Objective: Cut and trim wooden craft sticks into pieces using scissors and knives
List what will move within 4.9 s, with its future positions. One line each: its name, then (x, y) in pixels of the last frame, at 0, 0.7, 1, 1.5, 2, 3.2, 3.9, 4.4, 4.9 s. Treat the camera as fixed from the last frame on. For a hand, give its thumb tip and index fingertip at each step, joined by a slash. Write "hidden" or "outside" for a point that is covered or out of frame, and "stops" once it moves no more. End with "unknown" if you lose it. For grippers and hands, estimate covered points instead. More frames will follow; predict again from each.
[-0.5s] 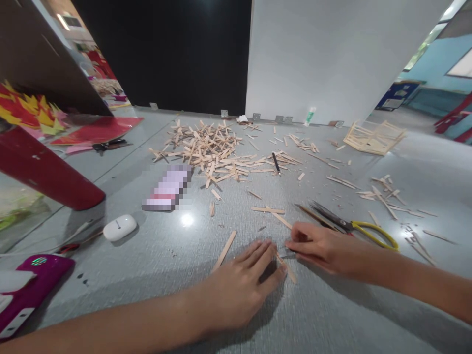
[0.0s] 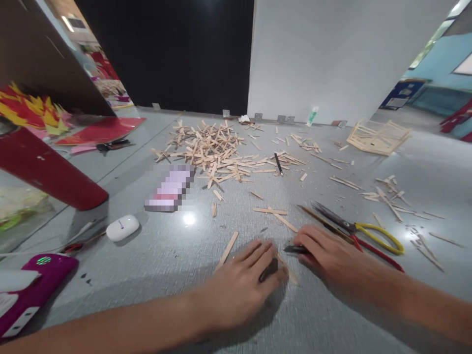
yellow and black utility knife: (304, 252) (318, 242) (329, 270) (340, 280) (339, 267) (326, 257) (320, 256) (307, 236) (292, 232)
wooden craft stick: (288, 270) (274, 266) (281, 265) (291, 276) (294, 252) (267, 255) (268, 258) stops
left hand: (266, 286)/(285, 269) (255, 261)/(261, 274) (284, 268)/(284, 286) (303, 280)/(288, 300) (299, 260)/(286, 267) (262, 250)/(255, 267) (263, 251)/(252, 269) stops
right hand: (300, 252)/(293, 254) (306, 236)/(290, 222) (299, 263)/(293, 260) (304, 271)/(300, 279) (314, 249)/(310, 234) (327, 266)/(305, 246) (316, 263)/(296, 251) (301, 241)/(297, 246) (290, 233)/(288, 240)

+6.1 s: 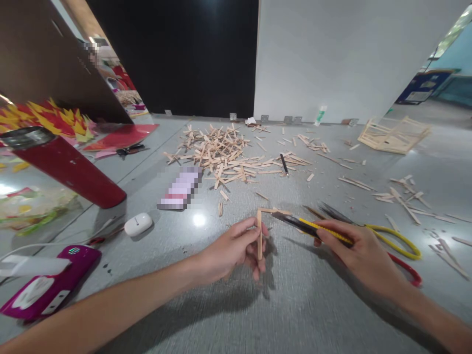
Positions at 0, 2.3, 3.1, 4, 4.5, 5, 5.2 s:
yellow and black utility knife: (317, 231) (325, 258) (321, 254) (322, 260) (331, 246) (343, 242) (340, 254)
wooden craft stick: (260, 236) (265, 219) (264, 222) (266, 230) (254, 236) (261, 221) (261, 219)
left hand: (271, 228)/(266, 239) (273, 222)/(276, 231) (283, 222)/(270, 237) (285, 225)/(275, 257) (272, 217)/(278, 230) (267, 216)/(272, 233) (265, 218)/(267, 237)
right hand: (313, 229)/(307, 234) (325, 266)/(308, 236) (322, 263)/(306, 237) (327, 263)/(311, 233) (333, 255)/(322, 221) (345, 253)/(341, 220) (344, 262)/(338, 228)

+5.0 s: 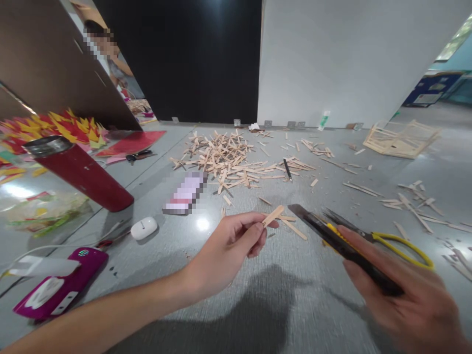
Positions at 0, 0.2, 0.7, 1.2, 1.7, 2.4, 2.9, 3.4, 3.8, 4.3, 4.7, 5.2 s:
yellow and black utility knife: (347, 250) (343, 262) (334, 267) (336, 269) (338, 263) (344, 268) (334, 273) (324, 263) (319, 255) (317, 253) (319, 254) (325, 265)
wooden craft stick: (263, 226) (262, 225) (264, 227) (267, 231) (270, 239) (271, 241) (272, 250) (268, 247) (267, 243) (267, 241) (267, 240) (267, 245)
left hand: (269, 222)/(274, 239) (267, 224)/(268, 243) (270, 225)/(277, 233) (269, 234)/(277, 236) (278, 241)/(285, 245) (285, 245)/(283, 245) (285, 256)/(282, 265) (281, 246)/(278, 254) (278, 245)/(277, 255) (277, 243)/(272, 253) (278, 243)/(275, 248) (281, 246)/(278, 252)
right hand: (349, 261)/(343, 227) (348, 271)/(340, 236) (340, 279)/(324, 242) (336, 277)/(317, 246) (340, 276)/(322, 247) (342, 281)/(320, 250) (326, 279)/(309, 257) (320, 267)/(306, 249) (316, 259)/(301, 245) (317, 259)/(299, 242) (318, 259)/(300, 241) (320, 272)/(303, 248)

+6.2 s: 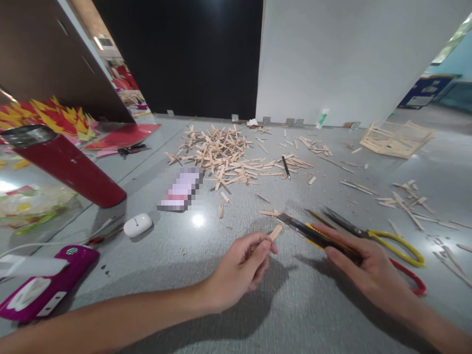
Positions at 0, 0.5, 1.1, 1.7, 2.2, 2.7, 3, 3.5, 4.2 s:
yellow and black utility knife: (324, 241) (328, 259) (325, 261) (325, 263) (322, 264) (318, 254) (318, 251) (315, 255) (321, 243)
wooden craft stick: (269, 241) (268, 246) (266, 250) (267, 248) (267, 248) (268, 245) (268, 244) (266, 243) (268, 239)
left hand: (276, 239)/(275, 256) (275, 247)/(266, 252) (277, 250)/(268, 264) (273, 251)/(266, 264) (274, 255)/(262, 269) (278, 247)/(267, 263) (279, 245)/(269, 259) (274, 246)/(263, 261) (273, 236)/(262, 257)
right hand: (323, 246)/(309, 229) (325, 261)/(306, 247) (320, 263)/(302, 248) (322, 264)/(303, 247) (321, 270)/(301, 249) (316, 252)/(300, 245) (316, 250)/(301, 242) (315, 256)/(297, 246) (325, 243)/(306, 236)

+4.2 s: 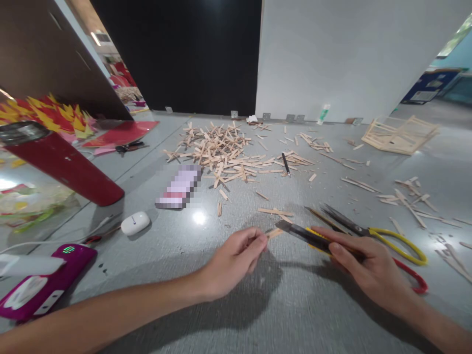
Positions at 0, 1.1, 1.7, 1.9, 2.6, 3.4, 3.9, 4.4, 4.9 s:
yellow and black utility knife: (321, 242) (335, 263) (321, 265) (321, 264) (320, 265) (315, 277) (317, 260) (320, 248) (319, 245)
wooden craft stick: (267, 237) (262, 236) (263, 247) (263, 247) (263, 246) (263, 249) (263, 244) (273, 233) (271, 235)
left hand: (272, 235)/(261, 255) (255, 238)/(251, 254) (256, 247)/(252, 262) (256, 248)/(251, 262) (260, 249)/(252, 262) (260, 252)/(245, 266) (263, 247)/(250, 263) (269, 237)/(270, 244) (264, 241)/(277, 239)
right hand: (325, 242)/(306, 234) (337, 271)/(314, 247) (337, 277)/(312, 259) (337, 276)/(312, 259) (341, 278)/(314, 260) (345, 272)/(308, 263) (337, 269)/(306, 255) (321, 253)/(315, 247) (324, 253)/(308, 240)

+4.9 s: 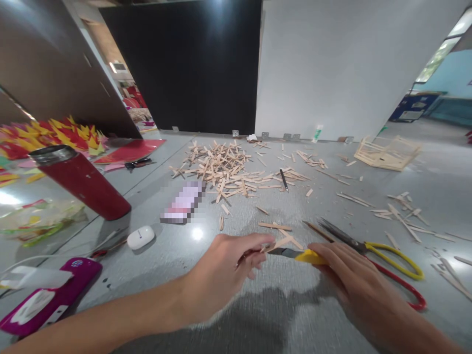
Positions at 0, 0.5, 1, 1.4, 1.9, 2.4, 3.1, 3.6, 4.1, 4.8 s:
yellow and black utility knife: (316, 258) (323, 248) (336, 249) (332, 258) (361, 259) (401, 246) stops
wooden craft stick: (270, 248) (253, 240) (262, 236) (269, 245) (269, 262) (272, 270) stops
thin brown-handled craft knife: (321, 232) (321, 232) (321, 232) (321, 232) (321, 232) (323, 232) (292, 259) (288, 255) (287, 260) (288, 262)
left hand: (263, 253)/(276, 252) (277, 235)/(263, 235) (277, 239)/(257, 247) (283, 253)/(264, 260) (265, 262)/(253, 276) (267, 268)/(260, 279) (269, 269)/(259, 282) (267, 269)/(260, 285) (267, 268)/(259, 283) (264, 269)/(251, 280)
right hand: (321, 266)/(306, 253) (324, 251)/(310, 239) (327, 253)/(318, 235) (330, 261)/(320, 256) (345, 253)/(357, 266) (337, 233)/(332, 235) (314, 289)/(298, 281) (316, 287)/(298, 281) (313, 274)/(299, 283) (313, 270)/(297, 272)

